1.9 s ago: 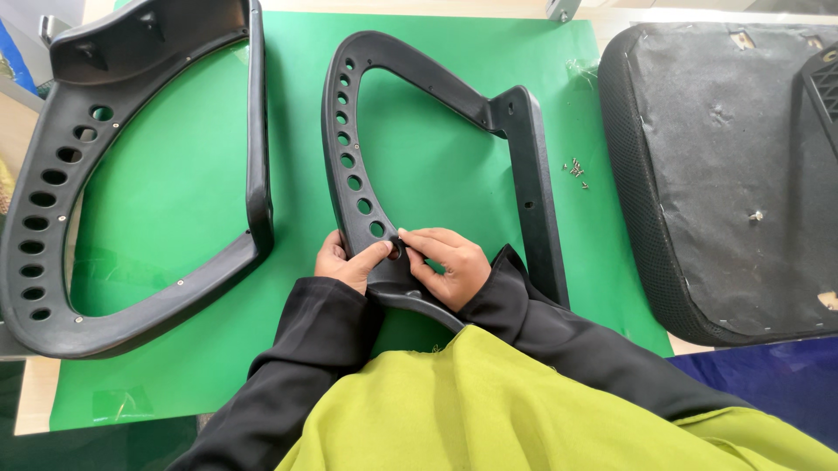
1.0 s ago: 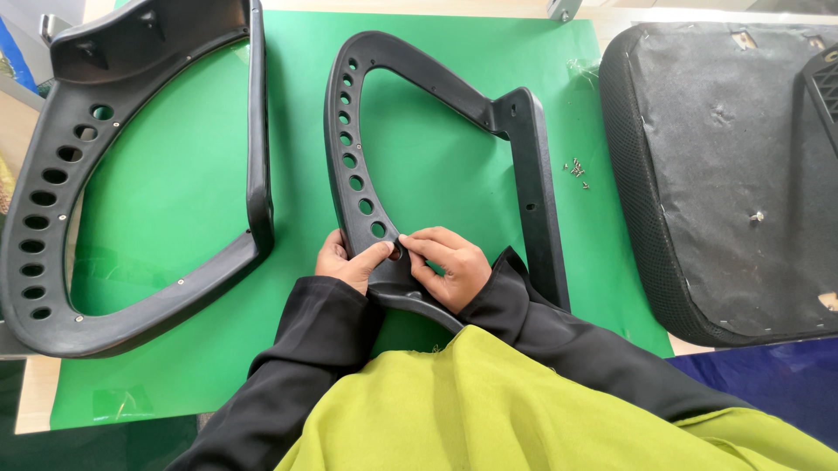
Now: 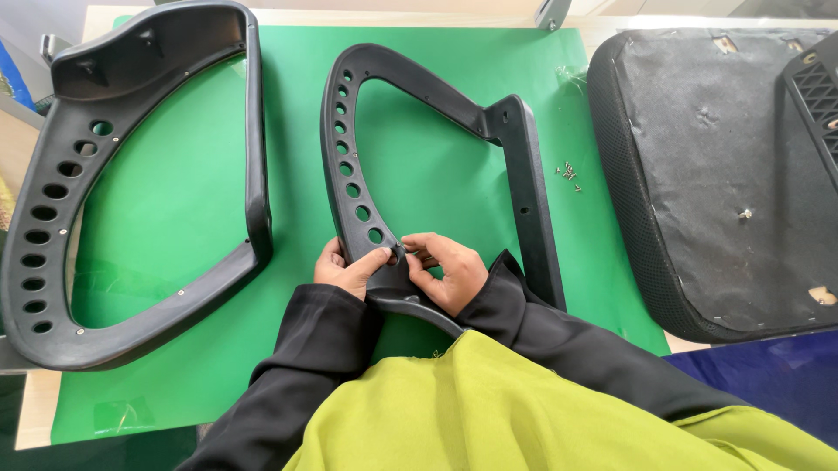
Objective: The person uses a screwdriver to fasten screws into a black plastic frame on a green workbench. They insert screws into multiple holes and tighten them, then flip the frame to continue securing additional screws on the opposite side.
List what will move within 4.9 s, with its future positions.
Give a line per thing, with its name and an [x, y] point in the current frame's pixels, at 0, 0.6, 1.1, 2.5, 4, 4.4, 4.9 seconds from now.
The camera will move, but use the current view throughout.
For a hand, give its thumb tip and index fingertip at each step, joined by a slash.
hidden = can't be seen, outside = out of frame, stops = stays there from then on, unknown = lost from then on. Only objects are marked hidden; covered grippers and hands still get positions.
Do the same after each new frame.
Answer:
screwdriver with patterned handle: hidden hidden hidden hidden [506, 232] [486, 235] [473, 233]
right hand: [411, 260]/[405, 239] [410, 261]/[399, 242] [411, 262]/[399, 243] [536, 202]/[533, 160] [503, 240]/[568, 156] [480, 243]/[518, 171] [468, 245]/[501, 174]

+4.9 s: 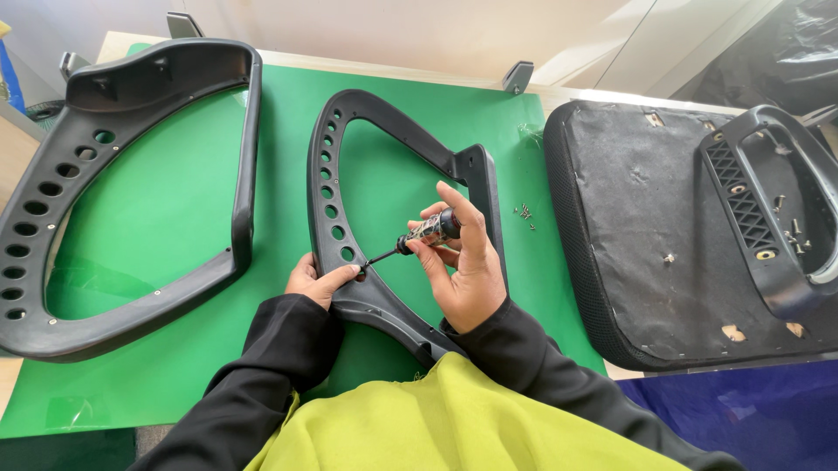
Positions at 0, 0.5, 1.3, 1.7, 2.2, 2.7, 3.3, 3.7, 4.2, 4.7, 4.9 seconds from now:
screwdriver with patterned handle: [418, 237] [417, 233] [416, 231] [418, 228] [413, 236] [403, 235] [400, 226] [398, 223] stops
right hand: [414, 248]/[441, 187] [412, 243]/[436, 183] [424, 238]/[445, 175] [427, 226]/[449, 163] [429, 225]/[446, 170] [427, 226]/[436, 175] [444, 218]/[438, 169] [422, 209]/[426, 161] [408, 216]/[417, 168] [414, 206]/[422, 159] [424, 214]/[424, 157]

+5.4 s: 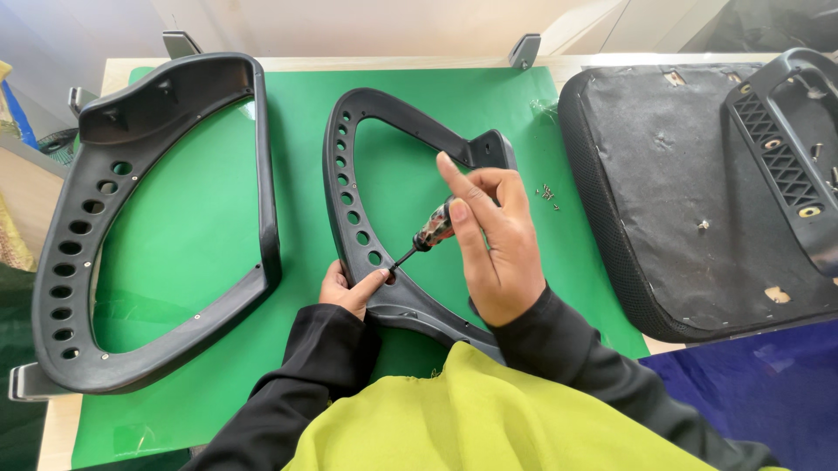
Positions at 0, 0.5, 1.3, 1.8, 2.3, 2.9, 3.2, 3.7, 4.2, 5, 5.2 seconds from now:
screwdriver with patterned handle: [431, 233] [434, 223] [429, 245] [428, 243] [418, 243] [421, 243] [419, 253] [431, 250] [427, 246] [417, 254] [430, 244]
right hand: [453, 212]/[445, 165] [440, 203]/[451, 160] [430, 244]/[441, 188] [436, 234]/[445, 182] [432, 227]/[433, 182] [444, 230]/[442, 189] [427, 241]/[430, 202] [441, 240]/[451, 193] [443, 233]/[444, 184] [425, 261]/[420, 210] [434, 238]/[439, 183]

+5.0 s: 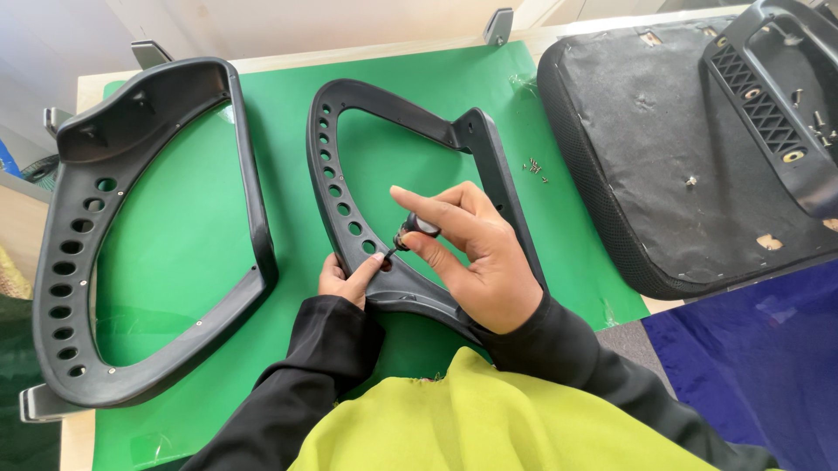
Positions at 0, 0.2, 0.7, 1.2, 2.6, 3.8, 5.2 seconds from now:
black plastic armrest frame: [347, 220] [349, 221] [348, 220] [349, 219] [348, 220] [329, 198] [320, 199]
screwdriver with patterned handle: [407, 237] [418, 225] [407, 226] [410, 217] [417, 229] [507, 321] [527, 266]
small silver screw: [388, 255] [388, 258] [389, 255] [390, 252] [388, 251] [344, 224] [344, 224]
left hand: [375, 256]/[363, 249] [376, 258]/[364, 251] [373, 257]/[363, 249] [375, 256]/[364, 248] [375, 259]/[363, 251] [297, 242]/[334, 240] [351, 269]/[352, 272]
right hand: [416, 243]/[405, 193] [422, 219]/[420, 164] [427, 210]/[395, 186] [422, 204]/[399, 167] [413, 213]/[417, 181] [461, 272]/[464, 282] [514, 222]/[515, 197]

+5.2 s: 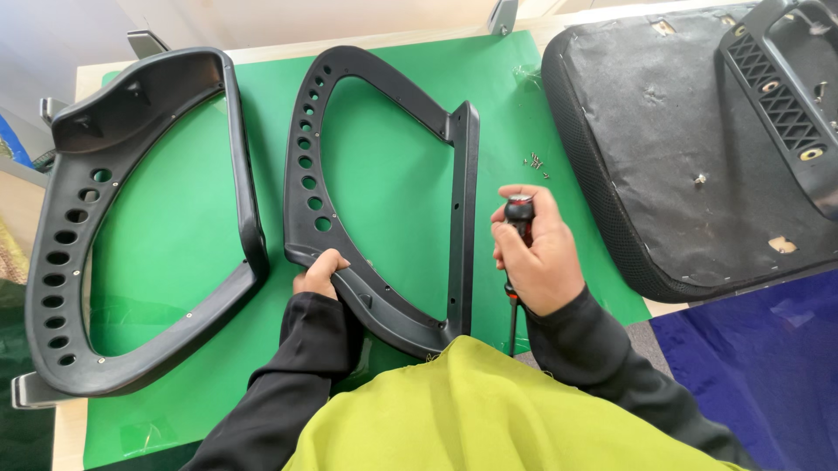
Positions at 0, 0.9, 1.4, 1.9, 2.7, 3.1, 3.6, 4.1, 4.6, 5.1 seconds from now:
screwdriver with patterned handle: [516, 268] [398, 280] [399, 279] [495, 220] [552, 216] stops
small silver screw: hidden hidden hidden hidden hidden hidden [531, 165] [539, 163] [522, 166] [418, 276]
left hand: [341, 266]/[343, 268] [336, 254]/[339, 258] [341, 240]/[359, 244] [346, 269]/[349, 267] [334, 262]/[341, 271] [330, 259]/[336, 263] [329, 262]/[334, 267] [329, 261]/[337, 266] [326, 258]/[332, 262] [324, 258]/[329, 263]
right hand: [498, 223]/[501, 196] [382, 298]/[397, 289] [378, 293]/[394, 291] [456, 197]/[459, 199] [536, 183]/[541, 171] [537, 171]/[537, 159] [535, 170]/[538, 166] [547, 162]/[549, 163] [530, 173]/[528, 164] [429, 277]/[419, 275]

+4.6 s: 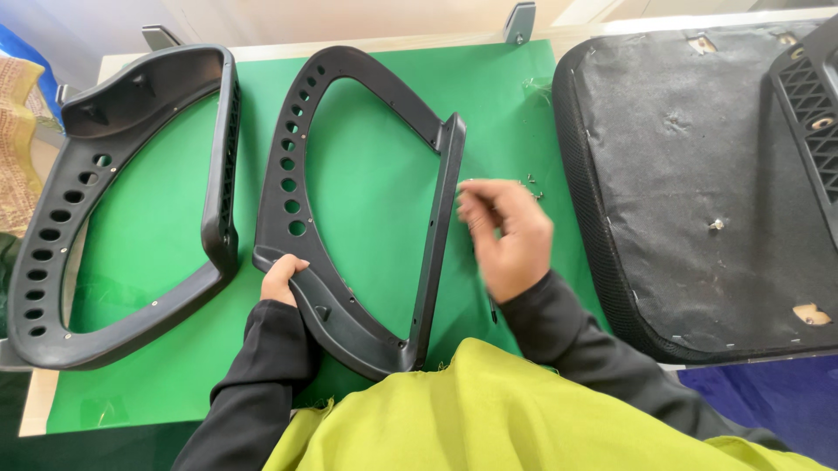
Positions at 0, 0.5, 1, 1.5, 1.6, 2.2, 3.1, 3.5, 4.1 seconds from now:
small silver screw: [460, 192] [343, 299] [342, 301] [344, 301] [343, 303] [335, 299] [323, 307] [325, 309] [330, 310]
right hand: [468, 201]/[467, 191] [356, 302]/[344, 299] [351, 306]/[346, 304] [348, 301]/[351, 298] [347, 301]/[350, 299] [338, 300]/[340, 297] [328, 307]/[327, 303] [328, 312]/[329, 301] [336, 318]/[336, 311]

